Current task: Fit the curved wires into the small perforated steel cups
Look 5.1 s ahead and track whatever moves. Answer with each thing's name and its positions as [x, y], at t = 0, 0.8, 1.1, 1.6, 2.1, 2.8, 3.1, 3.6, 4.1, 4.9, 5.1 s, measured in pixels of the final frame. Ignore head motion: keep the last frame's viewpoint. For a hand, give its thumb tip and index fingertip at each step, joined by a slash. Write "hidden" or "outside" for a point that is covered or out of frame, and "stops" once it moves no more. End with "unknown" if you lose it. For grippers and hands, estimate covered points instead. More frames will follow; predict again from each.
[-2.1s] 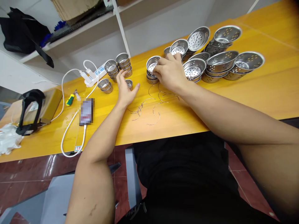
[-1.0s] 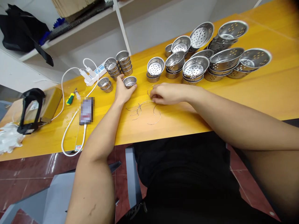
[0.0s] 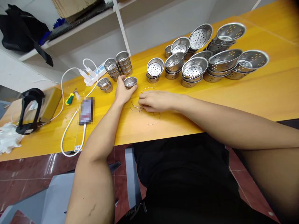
small perforated steel cup: [130, 82] [130, 82] [133, 80] [133, 82] [133, 82] [131, 81] [134, 81] [141, 85] stops
thin curved wire: [139, 104] [143, 86] [145, 76] [144, 77] [143, 81] [148, 72] [144, 74] [144, 78] [143, 78] [143, 83] [143, 84]
left hand: [134, 88]/[125, 77] [136, 88]/[125, 76] [140, 87]/[129, 74] [143, 89]/[132, 76] [143, 89]/[131, 74] [140, 87]/[132, 71] [144, 90]/[133, 72] [150, 99]/[141, 76] [149, 98]/[140, 75] [147, 95]/[143, 78] [148, 94]/[144, 79]
right hand: [143, 106]/[144, 108] [144, 89]/[143, 88] [144, 78]/[143, 79] [143, 78]/[142, 80] [142, 82]/[144, 84] [143, 75]/[144, 73] [142, 77]/[144, 75] [145, 81]/[143, 81] [144, 81]/[144, 80] [142, 84]/[148, 83] [138, 86]/[148, 83]

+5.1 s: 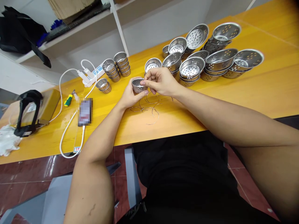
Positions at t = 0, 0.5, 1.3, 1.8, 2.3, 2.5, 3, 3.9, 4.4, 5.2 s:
small perforated steel cup: [139, 86] [139, 86] [136, 84] [136, 85] [133, 81] [133, 78] [133, 81] [154, 73] [155, 73] [156, 72]
small perforated steel cup: [102, 84] [102, 84] [102, 84] [102, 84] [102, 84] [102, 84] [102, 84] [102, 84] [105, 82] [112, 81]
stack of perforated steel cups: [153, 66] [153, 66] [153, 66] [153, 66] [153, 66] [153, 66] [157, 62] [160, 55] stops
left hand: [146, 94]/[142, 80] [146, 95]/[142, 80] [143, 94]/[137, 77] [143, 93]/[134, 81] [139, 89]/[130, 76] [139, 88]/[129, 74] [136, 90]/[127, 77] [129, 84]/[121, 71] [111, 85]/[99, 73] [118, 85]/[108, 79]
right hand: [136, 86]/[146, 83] [137, 85]/[144, 86] [138, 93]/[136, 89] [140, 95]/[136, 87] [141, 92]/[138, 84] [141, 91]/[139, 87] [142, 90]/[147, 76] [145, 88]/[149, 82] [143, 89]/[146, 82] [149, 92]/[147, 91]

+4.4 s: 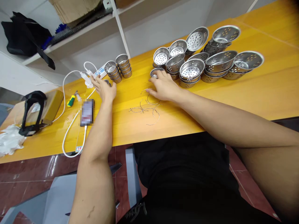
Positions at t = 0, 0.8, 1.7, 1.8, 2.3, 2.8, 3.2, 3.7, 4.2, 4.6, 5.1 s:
small perforated steel cup: [107, 83] [114, 82] [132, 84] [133, 84] [133, 84] [131, 84] [132, 81] [132, 83] [141, 86] stops
thin curved wire: hidden hidden [148, 88] [147, 91] [144, 87] [143, 85] [144, 73] [146, 75] [145, 80] [145, 80] [143, 85]
left hand: [113, 86]/[101, 75] [120, 86]/[110, 80] [141, 91]/[131, 78] [140, 91]/[131, 77] [138, 93]/[131, 77] [140, 94]/[131, 79] [139, 90]/[130, 74] [142, 92]/[131, 75] [150, 93]/[140, 79] [151, 97]/[143, 79] [146, 95]/[143, 80]
right hand: [144, 90]/[147, 83] [150, 93]/[148, 92] [150, 90]/[144, 89] [151, 89]/[145, 90] [145, 89]/[145, 89] [138, 89]/[144, 86] [141, 80]/[147, 77] [141, 78]/[147, 76] [141, 83]/[146, 82] [141, 82]/[145, 81] [143, 88]/[146, 86]

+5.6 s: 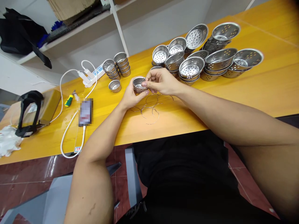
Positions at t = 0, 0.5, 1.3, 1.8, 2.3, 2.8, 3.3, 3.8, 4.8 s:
small perforated steel cup: [140, 85] [139, 85] [139, 84] [136, 81] [137, 83] [138, 84] [138, 84] [156, 64] [159, 47]
left hand: [146, 94]/[142, 79] [146, 95]/[142, 79] [146, 95]/[141, 78] [142, 91]/[135, 74] [144, 91]/[137, 72] [144, 95]/[138, 76] [144, 95]/[137, 74] [140, 88]/[131, 70] [139, 87]/[131, 72]
right hand: [140, 87]/[147, 85] [141, 88]/[146, 85] [141, 89]/[146, 85] [142, 91]/[139, 77] [140, 92]/[138, 83] [141, 94]/[139, 88] [140, 93]/[136, 90] [150, 71]/[153, 75] [158, 56]/[147, 51]

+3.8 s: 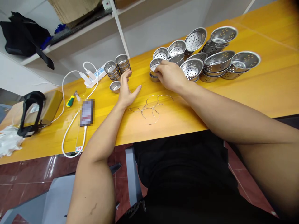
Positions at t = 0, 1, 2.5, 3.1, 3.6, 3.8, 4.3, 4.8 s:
small perforated steel cup: [156, 66] [159, 50] [157, 70] stops
small perforated steel cup: [115, 87] [115, 87] [120, 86] [125, 84] stops
left hand: [140, 89]/[132, 71] [140, 88]/[132, 73] [124, 90]/[113, 79] [129, 90]/[121, 77] [130, 90]/[121, 78] [130, 90]/[122, 78] [130, 90]/[122, 79] [132, 89]/[121, 75]
right hand: [150, 72]/[154, 77] [158, 58]/[148, 54] [156, 89]/[159, 89] [149, 109]/[143, 95] [144, 110]/[144, 110] [147, 106]/[146, 110] [142, 109]/[143, 107] [145, 104]/[143, 107]

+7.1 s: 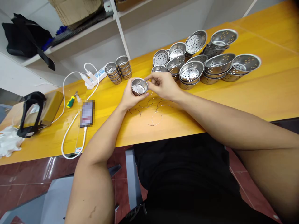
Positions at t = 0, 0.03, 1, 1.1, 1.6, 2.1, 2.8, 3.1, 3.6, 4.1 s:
thin curved wire: [144, 80] [144, 80] [145, 81] [145, 81] [146, 82] [143, 86] [143, 88] [143, 88] [142, 85] hidden
left hand: [147, 97]/[139, 80] [147, 98]/[139, 80] [149, 98]/[141, 80] [148, 98]/[141, 80] [151, 99]/[143, 81] [148, 97]/[144, 83] [149, 97]/[143, 83] [149, 97]/[144, 84] [147, 94]/[140, 80] [146, 97]/[140, 78]
right hand: [142, 85]/[143, 83] [142, 85]/[143, 83] [145, 84]/[143, 83] [145, 85]/[143, 83] [144, 85]/[142, 82] [144, 91]/[147, 87] [142, 92]/[148, 89] [141, 93]/[147, 89] [140, 90]/[143, 83] [140, 96]/[140, 89]

